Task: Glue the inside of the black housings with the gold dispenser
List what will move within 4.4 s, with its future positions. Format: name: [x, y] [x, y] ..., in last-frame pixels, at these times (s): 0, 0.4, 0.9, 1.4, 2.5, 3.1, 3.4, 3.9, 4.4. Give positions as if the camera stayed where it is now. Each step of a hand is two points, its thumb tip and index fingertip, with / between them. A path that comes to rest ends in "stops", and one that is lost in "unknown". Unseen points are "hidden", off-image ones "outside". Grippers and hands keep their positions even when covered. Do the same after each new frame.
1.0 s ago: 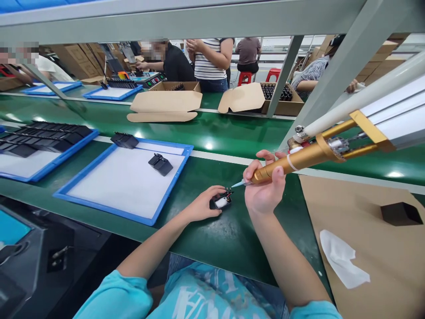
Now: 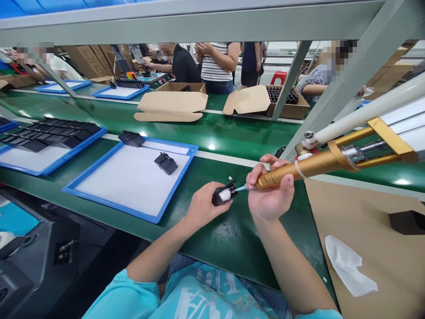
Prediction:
black plastic housing: [223, 195] [225, 194] [235, 195] [231, 192] [228, 205] stops
black plastic housing: [281, 152] [281, 152] [281, 152] [281, 152] [281, 152] [281, 152] [281, 152] [214, 139] [238, 183]
left hand: [229, 200]/[225, 190] [231, 198]/[227, 187] [243, 201]/[239, 187] [238, 198]/[231, 188] [230, 215]/[234, 206] [229, 216]/[231, 209] [213, 166]/[208, 155] [214, 145]/[210, 138] [225, 179]/[231, 169]
right hand: [288, 173]/[274, 168] [292, 176]/[274, 162] [289, 179]/[270, 171] [292, 178]/[272, 163] [292, 171]/[275, 159] [293, 171]/[277, 160] [291, 170]/[287, 156] stops

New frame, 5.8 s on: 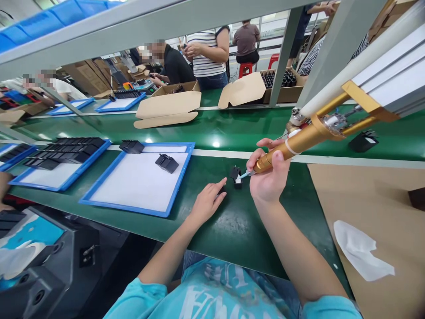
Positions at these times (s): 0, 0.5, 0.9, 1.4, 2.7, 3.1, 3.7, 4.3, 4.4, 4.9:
gold glue dispenser: [307, 137] [309, 137] [309, 139] [307, 142] hidden hidden [298, 148] [321, 132] [317, 134] [308, 137]
black plastic housing: [219, 197] [217, 194] [192, 179] [171, 165] [140, 152] [147, 145] stops
black plastic housing: [236, 177] [236, 177] [236, 177] [236, 177] [236, 177] [236, 177] [236, 177] [234, 176] [233, 182] [234, 195]
pair of black housings: [167, 163] [167, 163] [167, 163] [166, 162] [131, 155] [140, 145] stops
left hand: [223, 193]/[226, 180] [223, 191]/[226, 189] [223, 198]/[224, 185] [180, 168]/[175, 154] [127, 152]/[143, 144] [157, 148]/[142, 139] [155, 150]/[132, 138] [239, 190]/[240, 161] [233, 195]/[243, 167] [228, 190]/[234, 186]

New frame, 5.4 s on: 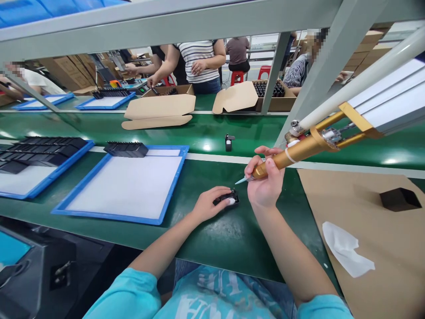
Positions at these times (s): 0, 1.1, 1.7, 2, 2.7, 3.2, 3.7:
gold glue dispenser: [305, 148] [305, 153] [303, 158] [300, 161] [302, 156] stops
black plastic housing: [227, 200] [219, 193] [227, 195] [228, 198] [217, 199] stops
left hand: [231, 201]/[233, 193] [224, 198]/[222, 187] [231, 202]/[230, 187] [236, 203]/[234, 187] [219, 205]/[219, 194] [219, 201]/[226, 195] [221, 200]/[223, 194]
right hand: [268, 159]/[270, 154] [272, 167]/[262, 158] [278, 173]/[260, 157] [275, 176]/[259, 171] [276, 171]/[258, 158] [276, 168]/[260, 158] [274, 167]/[260, 156]

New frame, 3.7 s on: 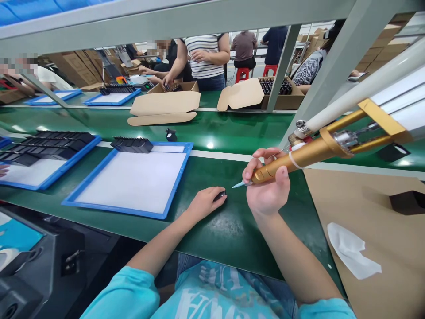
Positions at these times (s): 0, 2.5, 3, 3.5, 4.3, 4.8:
gold glue dispenser: [313, 152] [308, 146] [319, 141] [313, 143] [314, 153] [315, 153]
black plastic housing: [220, 196] [160, 167] stops
black plastic housing: [171, 136] [166, 115] [233, 192] [232, 194] [222, 189] [222, 190]
left hand: [225, 197]/[226, 191] [178, 128]/[174, 117] [228, 202]/[234, 182] [224, 184]/[227, 182] [230, 194]/[227, 182] [229, 195]/[226, 182]
right hand: [282, 165]/[267, 153] [288, 153]/[282, 140] [288, 151]/[288, 141] [279, 155]/[279, 145] [279, 167]/[269, 154] [282, 166]/[269, 156]

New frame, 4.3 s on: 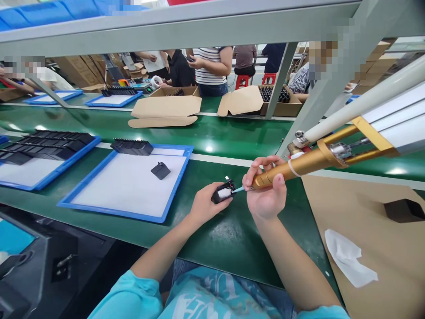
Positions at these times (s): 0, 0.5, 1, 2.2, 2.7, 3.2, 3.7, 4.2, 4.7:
black plastic housing: [222, 193] [223, 194] [230, 197] [212, 197] stops
black plastic housing: [277, 139] [277, 139] [277, 139] [277, 139] [277, 139] [277, 139] [277, 139] [216, 141] [224, 152]
left hand: [229, 199]/[226, 186] [229, 200]/[226, 186] [235, 204]/[234, 189] [206, 196]/[218, 184] [214, 207]/[214, 192] [213, 205]/[211, 190] [214, 189]/[205, 165] [218, 146]/[213, 136] [235, 178]/[241, 161]
right hand: [279, 173]/[269, 161] [281, 173]/[269, 163] [283, 177]/[267, 163] [284, 174]/[268, 162] [283, 175]/[268, 162] [283, 174]/[268, 162] [282, 171]/[270, 160] [282, 169]/[281, 154] [281, 171]/[272, 160]

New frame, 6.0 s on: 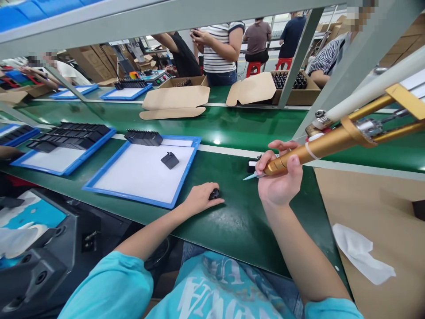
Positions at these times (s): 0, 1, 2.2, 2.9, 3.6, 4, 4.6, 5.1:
black plastic housing: [214, 194] hidden hidden [175, 164] stops
black plastic housing: [252, 166] [252, 166] [252, 166] [252, 166] [232, 178] [235, 173] [233, 173] [227, 180]
left hand: [223, 201]/[218, 190] [223, 201]/[227, 197] [203, 172]/[203, 162] [228, 166]/[226, 148] [235, 184]/[238, 164] [239, 179]/[245, 177] [237, 171]/[242, 174] [227, 187]/[229, 175]
right hand: [292, 155]/[285, 147] [291, 154]/[285, 147] [292, 154]/[287, 148] [301, 148]/[296, 142] [298, 148]/[295, 142] [298, 147]/[294, 141] [295, 148]/[293, 143] [295, 149]/[290, 145]

